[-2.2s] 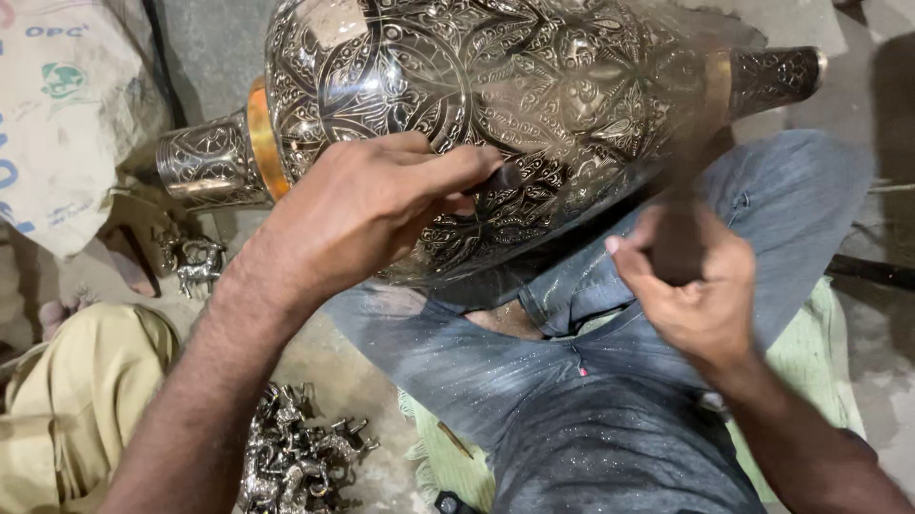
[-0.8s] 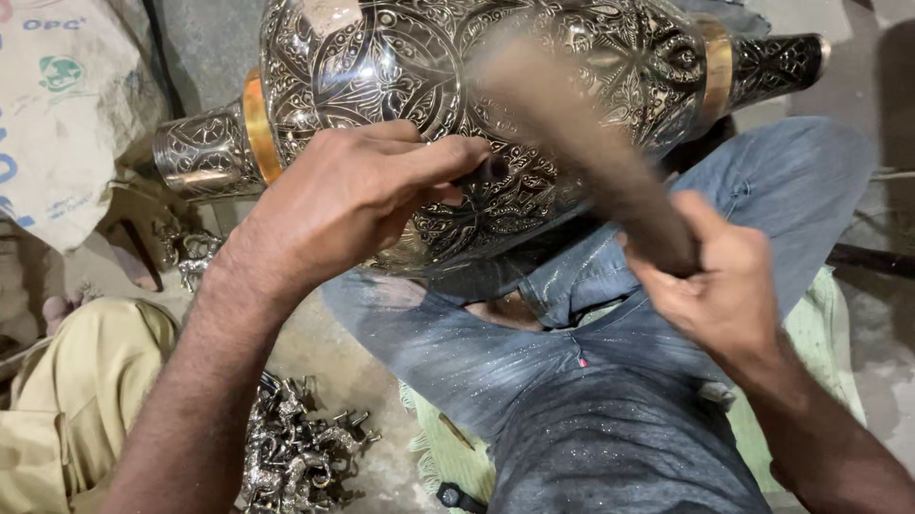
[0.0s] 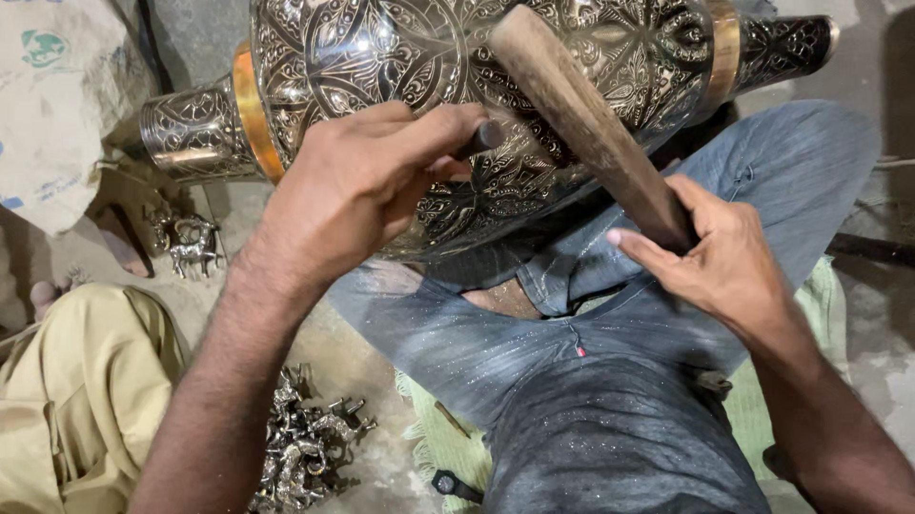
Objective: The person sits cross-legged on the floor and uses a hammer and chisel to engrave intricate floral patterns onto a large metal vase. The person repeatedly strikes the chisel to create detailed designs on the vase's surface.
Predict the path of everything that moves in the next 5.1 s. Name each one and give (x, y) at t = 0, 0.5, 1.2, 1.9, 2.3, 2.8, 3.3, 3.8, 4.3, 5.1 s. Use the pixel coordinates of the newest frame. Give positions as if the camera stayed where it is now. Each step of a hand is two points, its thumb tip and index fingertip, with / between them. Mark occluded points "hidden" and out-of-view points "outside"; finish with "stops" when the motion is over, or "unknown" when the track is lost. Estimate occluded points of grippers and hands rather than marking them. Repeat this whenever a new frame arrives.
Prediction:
flat wooden mallet stick: (593, 131) (612, 117) (568, 32) (453, 173) (325, 283) (353, 239) (392, 201) (321, 302) (690, 72) (588, 174)
small dark metal chisel: (478, 138) (442, 110) (385, 183) (394, 240) (375, 195) (384, 221) (391, 244) (378, 202) (277, 92) (493, 143)
left hand: (430, 155)/(477, 125) (436, 128)/(451, 98) (418, 171)/(378, 171) (425, 186)/(388, 161) (414, 180)/(386, 176) (411, 193)/(372, 183) (410, 207)/(380, 177) (414, 185)/(394, 182) (311, 122)/(282, 92) (465, 153)/(494, 133)
right hand: (622, 244)/(643, 210) (653, 229)/(668, 198) (687, 63)/(686, 21) (631, 171)/(589, 92) (541, 151)/(531, 114) (601, 138)/(591, 101) (583, 115)/(586, 90) (522, 160)/(543, 126) (635, 176)/(662, 113) (626, 270)/(637, 215)

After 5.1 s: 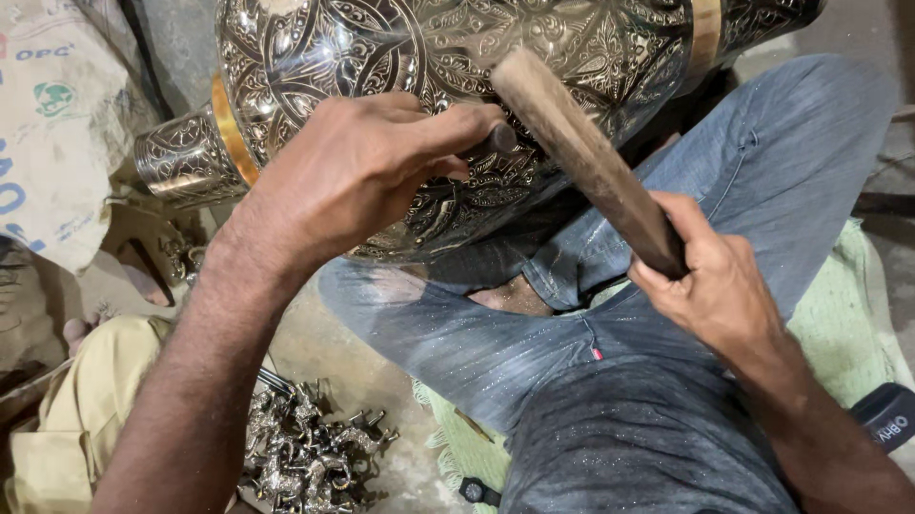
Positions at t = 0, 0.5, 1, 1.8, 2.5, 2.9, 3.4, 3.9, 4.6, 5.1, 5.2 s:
flat wooden mallet stick: (592, 164) (573, 154) (621, 129) (667, 132) (551, 146) (767, 118) (760, 110) (559, 159) (627, 137) (527, 148) (655, 116)
small dark metal chisel: (489, 141) (484, 146) (480, 150) (478, 151) (468, 149) (483, 145) (475, 147) (471, 149) (472, 143) (454, 148) (466, 148)
left hand: (461, 155)/(488, 132) (454, 150)/(485, 126) (453, 167)/(470, 147) (443, 164)/(462, 153) (457, 161)/(469, 139) (449, 166)/(467, 144) (438, 165)/(458, 151) (440, 166)/(454, 152) (428, 160)/(455, 142) (425, 157)/(461, 138) (435, 161)/(454, 144)
right hand: (642, 259)/(648, 201) (622, 266)/(625, 228) (618, 248)/(644, 241) (600, 258)/(615, 251) (612, 257)/(616, 238) (622, 225)/(644, 211) (596, 240)/(617, 231) (582, 249)/(600, 224) (576, 243)/(599, 230) (587, 252)/(601, 232) (604, 226)/(628, 223)

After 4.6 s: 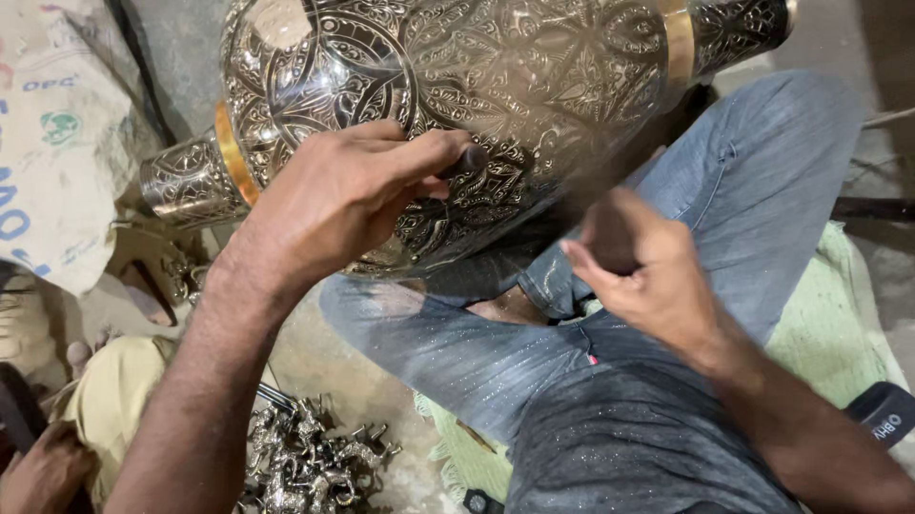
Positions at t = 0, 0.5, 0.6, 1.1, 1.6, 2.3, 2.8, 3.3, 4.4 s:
flat wooden mallet stick: (615, 150) (519, 162) (640, 129) (671, 133) (590, 159) (675, 170) (708, 170) (556, 177) (775, 185)
small dark metal chisel: (465, 160) (448, 165) (459, 165) (456, 157) (497, 174) (506, 175) (494, 178) (486, 173) (493, 169)
left hand: (423, 176)/(448, 159) (420, 174)/(454, 155) (429, 178)/(447, 162) (431, 183)/(441, 163) (474, 193)/(489, 173) (465, 171)/(493, 169) (463, 199)/(468, 175) (464, 187)/(473, 170) (465, 179)/(480, 169)
right hand: (570, 254)/(591, 240) (582, 261)/(594, 242) (596, 236)/(619, 233) (604, 235)/(624, 230) (583, 265)/(596, 240) (615, 254)/(633, 227) (615, 281)/(611, 278) (592, 279)/(612, 273) (609, 256)/(640, 243)

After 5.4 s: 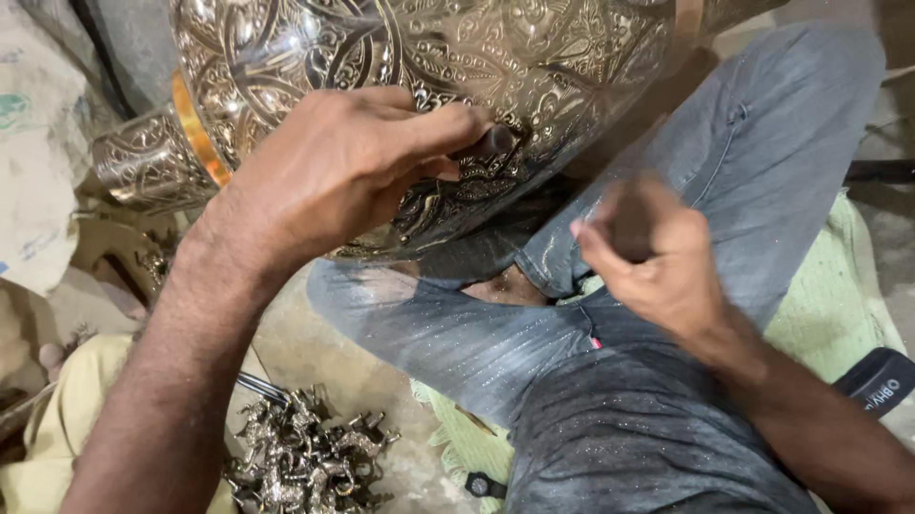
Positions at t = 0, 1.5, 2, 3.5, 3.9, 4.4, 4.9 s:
flat wooden mallet stick: (650, 143) (593, 117) (584, 123) (487, 171) (438, 159) (379, 179) (391, 95)
small dark metal chisel: (488, 143) (484, 146) (469, 149) (375, 234) (369, 226) (370, 230) (363, 182)
left hand: (450, 152)/(470, 142) (442, 151)/(467, 148) (424, 146)/(464, 145) (386, 171)/(327, 153) (368, 196)/(353, 189) (366, 185)/(349, 176) (387, 179)/(363, 172)
right hand: (583, 234)/(606, 236) (580, 231)/(594, 213) (583, 228)/(608, 212) (689, 178)/(648, 107) (643, 164)/(637, 102) (616, 181)/(609, 116) (620, 131)/(593, 53)

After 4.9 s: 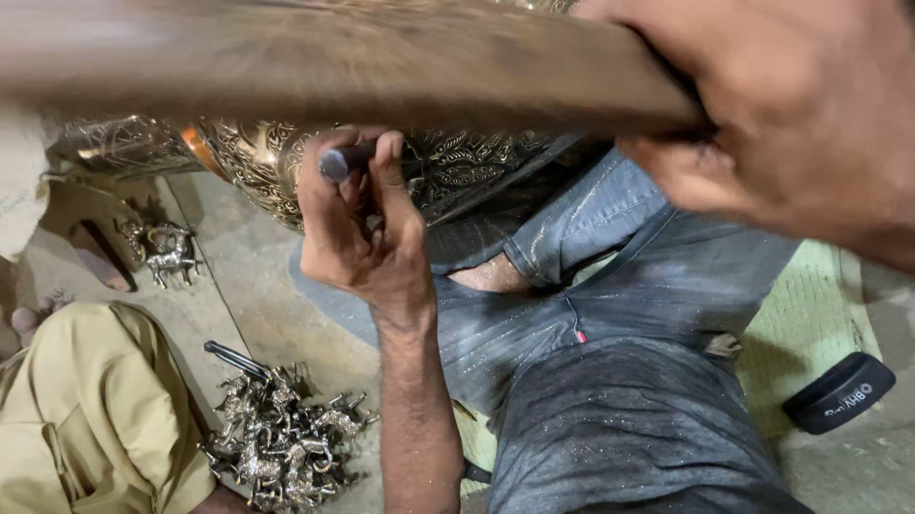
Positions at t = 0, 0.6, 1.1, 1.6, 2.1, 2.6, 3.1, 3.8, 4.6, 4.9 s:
flat wooden mallet stick: (372, 64) (362, 78) (313, 189) (585, 130) (652, 289) (557, 300) stops
small dark metal chisel: (350, 158) (351, 164) (303, 261) (271, 326) (316, 291) (315, 275) (269, 226) (204, 166) (178, 163) (178, 148)
left hand: (376, 157)/(350, 148) (368, 153)/(359, 146) (370, 180)/(371, 172) (293, 301)/(273, 305) (326, 262)/(301, 263) (327, 262)/(297, 253) (223, 180)/(239, 193) (116, 108)/(164, 109) (122, 94)/(163, 92) (111, 71)/(178, 47)
right hand: (615, 119)/(591, 34) (606, 144)/(585, 60) (564, 132)/(552, 98) (677, 185)/(678, 143) (730, 303)/(698, 247) outside outside outside outside outside

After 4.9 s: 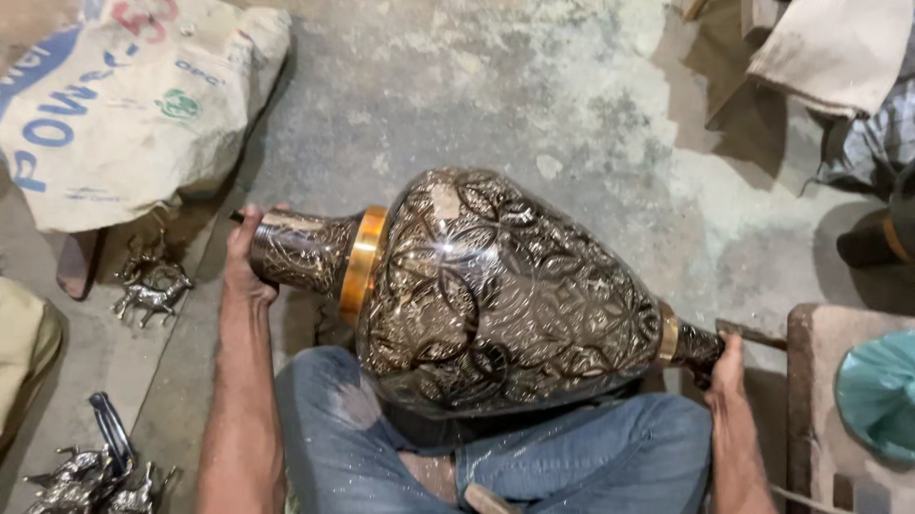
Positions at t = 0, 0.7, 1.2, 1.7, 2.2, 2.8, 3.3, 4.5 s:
flat wooden mallet stick: (488, 501) outside (597, 509) (642, 368) (610, 392) (512, 420) (588, 411) outside
small dark metal chisel: (243, 218) (297, 261) (485, 260) (514, 274) (506, 284) (510, 284) (472, 286) (515, 289)
left hand: (253, 154)/(303, 163) (312, 255)/(309, 231) (496, 280)/(491, 239) (515, 288)/(523, 254) (503, 302)/(511, 273) (504, 296)/(513, 275) (496, 302)/(487, 275) (496, 301)/(510, 280)
right hand: (735, 287)/(691, 302) outside/(563, 498) outside/(636, 507) (795, 417)/(791, 377) (788, 373)/(776, 321) (737, 362)/(740, 328) (708, 405)/(750, 380) (684, 401)/(711, 394)

